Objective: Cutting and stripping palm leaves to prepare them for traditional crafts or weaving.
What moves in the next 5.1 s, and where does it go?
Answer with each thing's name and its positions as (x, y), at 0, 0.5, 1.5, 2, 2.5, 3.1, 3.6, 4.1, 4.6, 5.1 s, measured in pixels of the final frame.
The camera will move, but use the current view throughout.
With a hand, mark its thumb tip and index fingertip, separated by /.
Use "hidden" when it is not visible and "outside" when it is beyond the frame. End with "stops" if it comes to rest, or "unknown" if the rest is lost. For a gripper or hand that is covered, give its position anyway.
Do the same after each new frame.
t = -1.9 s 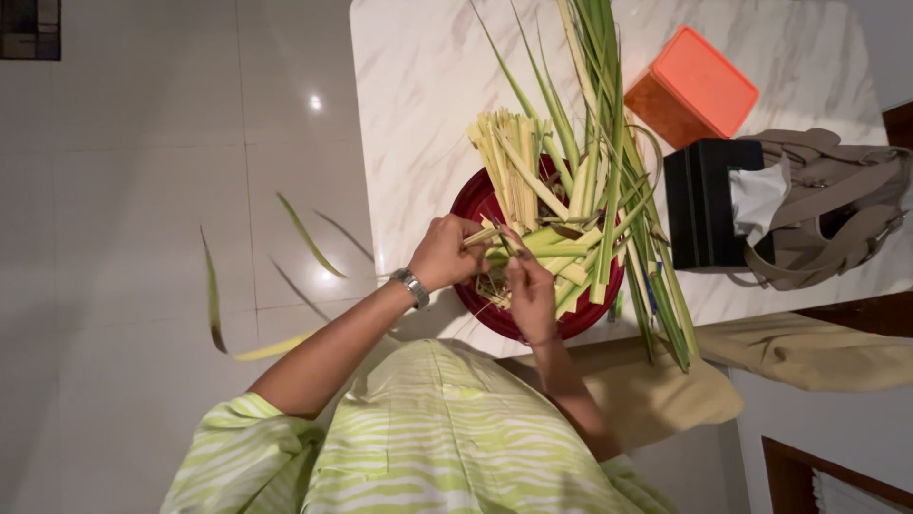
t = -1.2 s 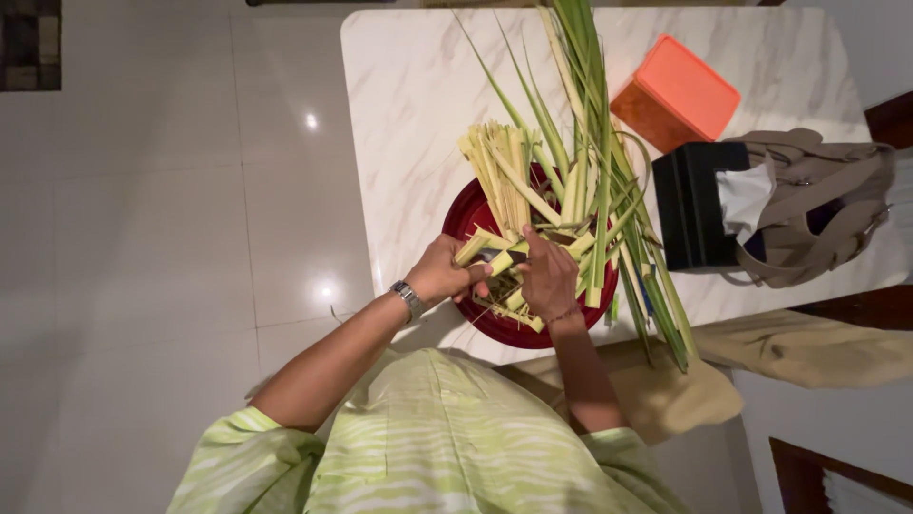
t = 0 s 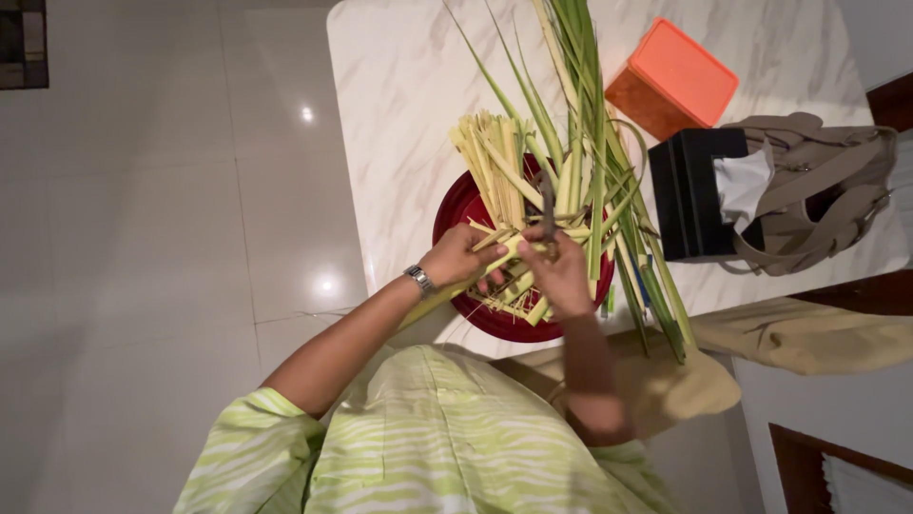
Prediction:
small knife: (548, 208) (565, 215) (579, 220) (580, 228) (624, 197) (601, 183) (616, 188) (663, 192) (572, 212) (580, 208)
bunch of palm leaves with a brown tip: (456, 283) (451, 291) (462, 265) (458, 249) (441, 246) (474, 252) (447, 297) (470, 273) (472, 262) (472, 260)
short cut palm leaf strip: (528, 247) (528, 247) (528, 247) (525, 245) (520, 256) (503, 248) (500, 253) (530, 239) (534, 223) (542, 218)
left hand: (504, 246)/(500, 257) (504, 235)/(514, 270) (476, 254)/(473, 266) (461, 241)/(459, 242) (467, 230)/(468, 224) (491, 240)/(497, 250) (498, 237)/(507, 246) (481, 276)/(484, 284) (481, 257)/(481, 271) (484, 262)/(483, 271)
right hand: (524, 245)/(527, 235) (518, 234)/(523, 228) (532, 235)/(541, 229) (548, 249)/(579, 237) (582, 233)/(590, 226) (546, 204)/(564, 190) (553, 201)/(567, 191) (598, 196)/(613, 190) (518, 231)/(530, 242) (525, 224)/(532, 234)

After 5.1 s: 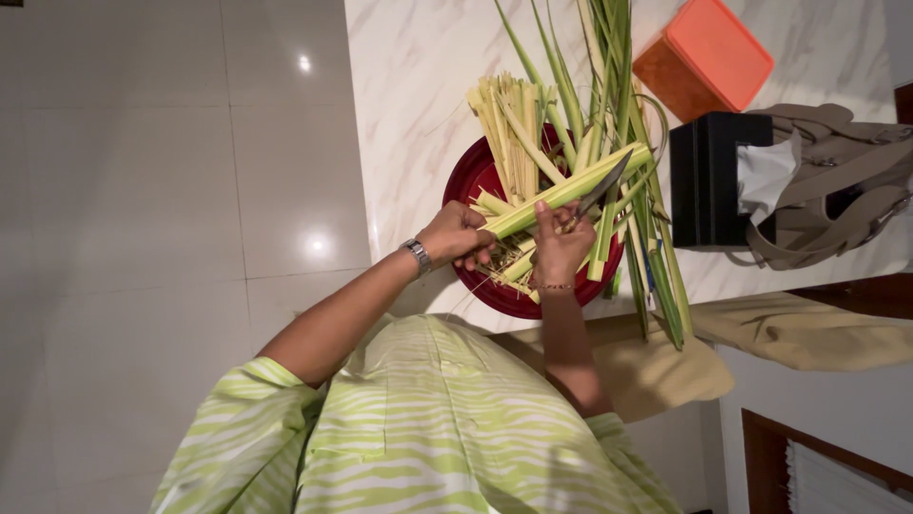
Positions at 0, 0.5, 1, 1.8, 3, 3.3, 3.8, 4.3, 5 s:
small knife: (599, 188) (587, 192) (494, 225) (492, 226) (483, 206) (477, 199) (489, 190) (573, 184) (568, 217)
bunch of palm leaves with a brown tip: (482, 234) (468, 222) (481, 225) (467, 235) (394, 242) (350, 235) (322, 238) (447, 235) (436, 200)
short cut palm leaf strip: (564, 194) (543, 182) (567, 193) (569, 184) (535, 196) stops
left hand: (494, 237)/(492, 247) (476, 224)/(475, 234) (489, 231)/(489, 239) (486, 231)/(483, 239) (470, 233)/(469, 227) (461, 229)/(462, 215) (470, 234)/(471, 222) (461, 231)/(455, 237) (446, 196)/(450, 202)
right hand: (539, 201)/(546, 212) (574, 212)/(568, 199) (507, 242)/(494, 233) (504, 251)/(507, 218) (495, 226)/(496, 216) (490, 221)/(491, 216) (503, 205)/(512, 194) (536, 203)/(538, 201) (564, 233)/(565, 227)

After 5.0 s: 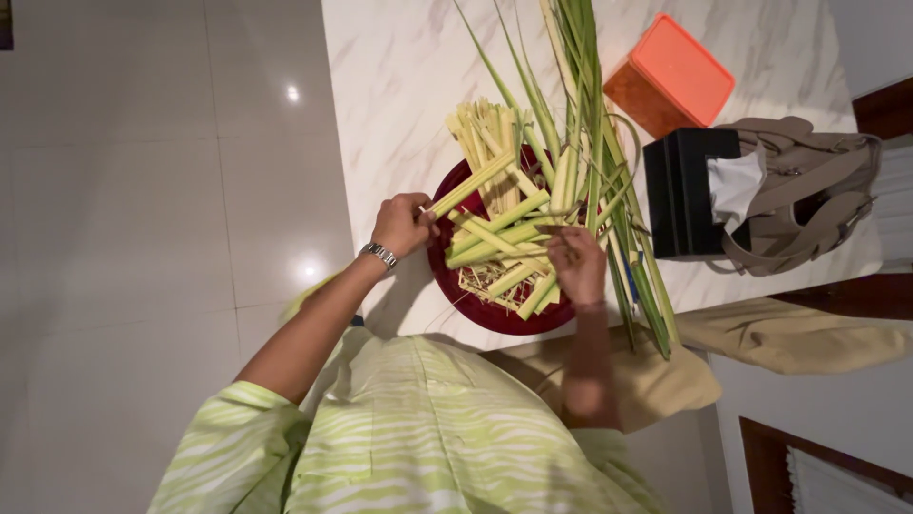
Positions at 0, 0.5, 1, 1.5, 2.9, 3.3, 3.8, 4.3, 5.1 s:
small knife: (551, 230) (559, 196) (602, 193) (598, 192) (581, 202) (573, 203) (473, 245) (468, 241) (464, 235)
bunch of palm leaves with a brown tip: (421, 218) (458, 248) (465, 255) (463, 253) (470, 252) (467, 248) (465, 235) (464, 236) (454, 234)
short cut palm leaf strip: (499, 243) (489, 256) (508, 246) (498, 246) (525, 225) (530, 219) (528, 205) (541, 208) (517, 209)
left hand: (431, 215)/(434, 220) (466, 247)/(467, 241) (473, 254)/(479, 258) (471, 250)/(476, 254) (467, 257)/(470, 264) (464, 252)/(464, 260) (463, 243)/(458, 253) (462, 244)/(462, 252) (456, 236)/(460, 246)
right hand: (548, 246)/(549, 240) (533, 234)/(531, 222) (549, 214)/(567, 195) (541, 212)/(560, 195) (527, 221)/(537, 219) (530, 218)/(534, 223) (486, 250)/(468, 241) (478, 255)/(469, 241) (478, 253)/(514, 214)

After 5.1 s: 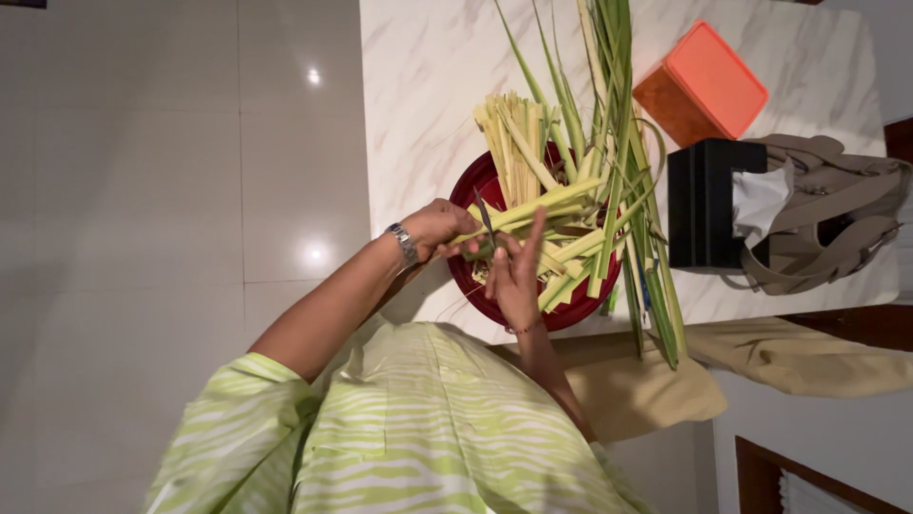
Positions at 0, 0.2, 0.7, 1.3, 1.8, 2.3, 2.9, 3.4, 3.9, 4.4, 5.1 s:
small knife: (488, 226) (487, 228) (493, 213) (499, 205) (519, 236) (580, 224) (656, 226) (649, 192) (632, 163) (651, 166) (603, 146)
bunch of palm leaves with a brown tip: (474, 226) (475, 234) (351, 210) (323, 184) (434, 136) (536, 119) (636, 127) (636, 127) hidden hidden hidden
pair of long green palm leaves: (548, 110) (548, 110) (548, 110) (548, 110) (548, 110) (548, 110) (548, 110) (548, 110) (548, 110) (548, 110) (566, 104)
left hand: (478, 227)/(481, 237) (478, 236)/(480, 245) (483, 241)/(479, 234) (478, 251)/(486, 244) (491, 317)/(498, 311) (497, 313)/(530, 314) (524, 230)/(568, 213) (562, 230)/(592, 185) (558, 232)/(587, 188) (555, 231)/(583, 203) (551, 235)/(579, 209)
right hand: (500, 245)/(539, 209) (500, 245)/(505, 216) (504, 232)/(503, 228) (501, 221)/(509, 210) (489, 275)/(490, 262) (547, 248)/(553, 240) (641, 241)/(645, 237) (644, 204)/(649, 198) (607, 183)/(629, 169) (629, 184)/(648, 174) (602, 172)/(617, 163)

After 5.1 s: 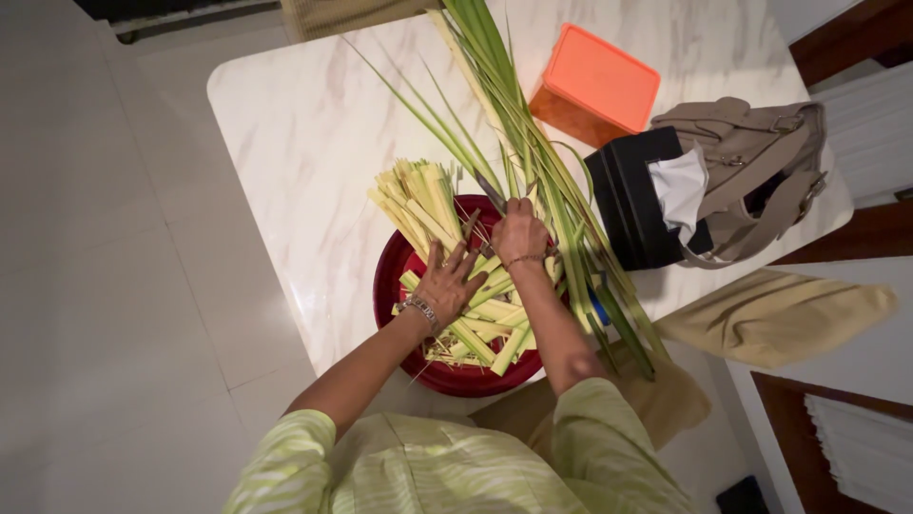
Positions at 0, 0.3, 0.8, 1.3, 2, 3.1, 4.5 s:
small knife: (492, 196) (552, 169) (626, 145) (574, 148) (566, 213) (535, 246) (535, 260)
pair of long green palm leaves: (454, 146) (529, 155) (596, 128) (551, 117) (525, 164) (460, 168) (511, 145)
single long green palm leaf: (474, 148) (529, 161) (591, 136) (551, 128) (527, 177) (526, 183) (592, 194)
left hand: (466, 310)/(486, 274) (463, 309)/(487, 274) (468, 259)/(474, 223) (524, 249)/(516, 258) (521, 258)/(510, 259) (459, 263)/(453, 251) (504, 245)/(481, 208)
right hand: (500, 222)/(511, 208) (522, 196)/(528, 191) (571, 177)/(577, 174) (543, 180)/(549, 173) (522, 238)/(532, 233) (517, 276)/(514, 269) (528, 290)/(537, 289)

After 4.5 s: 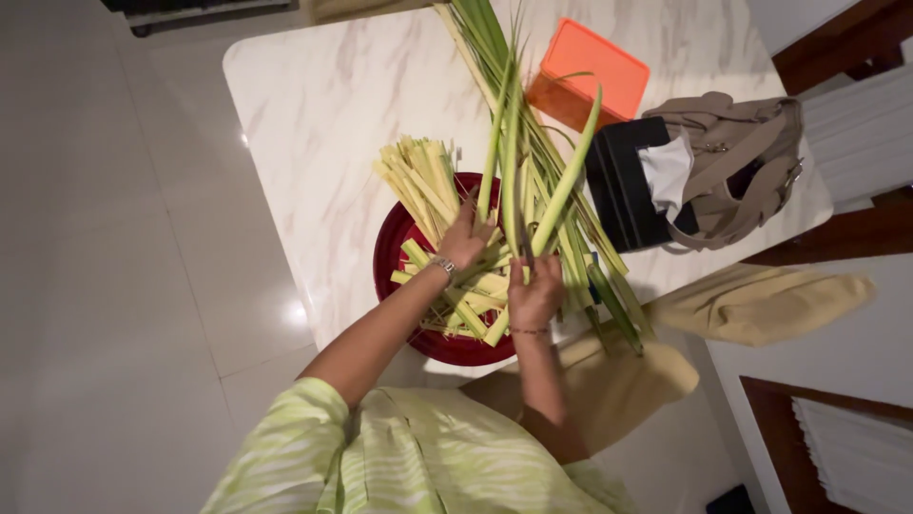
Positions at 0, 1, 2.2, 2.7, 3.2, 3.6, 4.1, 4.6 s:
small knife: (521, 231) (482, 256) (385, 245) (402, 243) (447, 221) (439, 267) (447, 268) (407, 293)
pair of long green palm leaves: (502, 136) (404, 155) (261, 230) (295, 235) (318, 283) (326, 307) (348, 271) (392, 291)
single long green palm leaf: (573, 168) (459, 172) stops
left hand: (493, 222)/(472, 186) (393, 184)/(432, 177) (312, 244)/(333, 253) (338, 248)/(353, 252) (374, 285)/(383, 264) (357, 273)/(365, 282) (352, 261)/(362, 279) (397, 290)/(409, 293)
right hand: (513, 259)/(522, 258) (432, 301)/(445, 266) (366, 303)/(364, 284) (377, 303)/(374, 284) (432, 271)/(424, 259) (434, 295)/(444, 280) (449, 287)/(455, 278) (428, 294)/(421, 292)

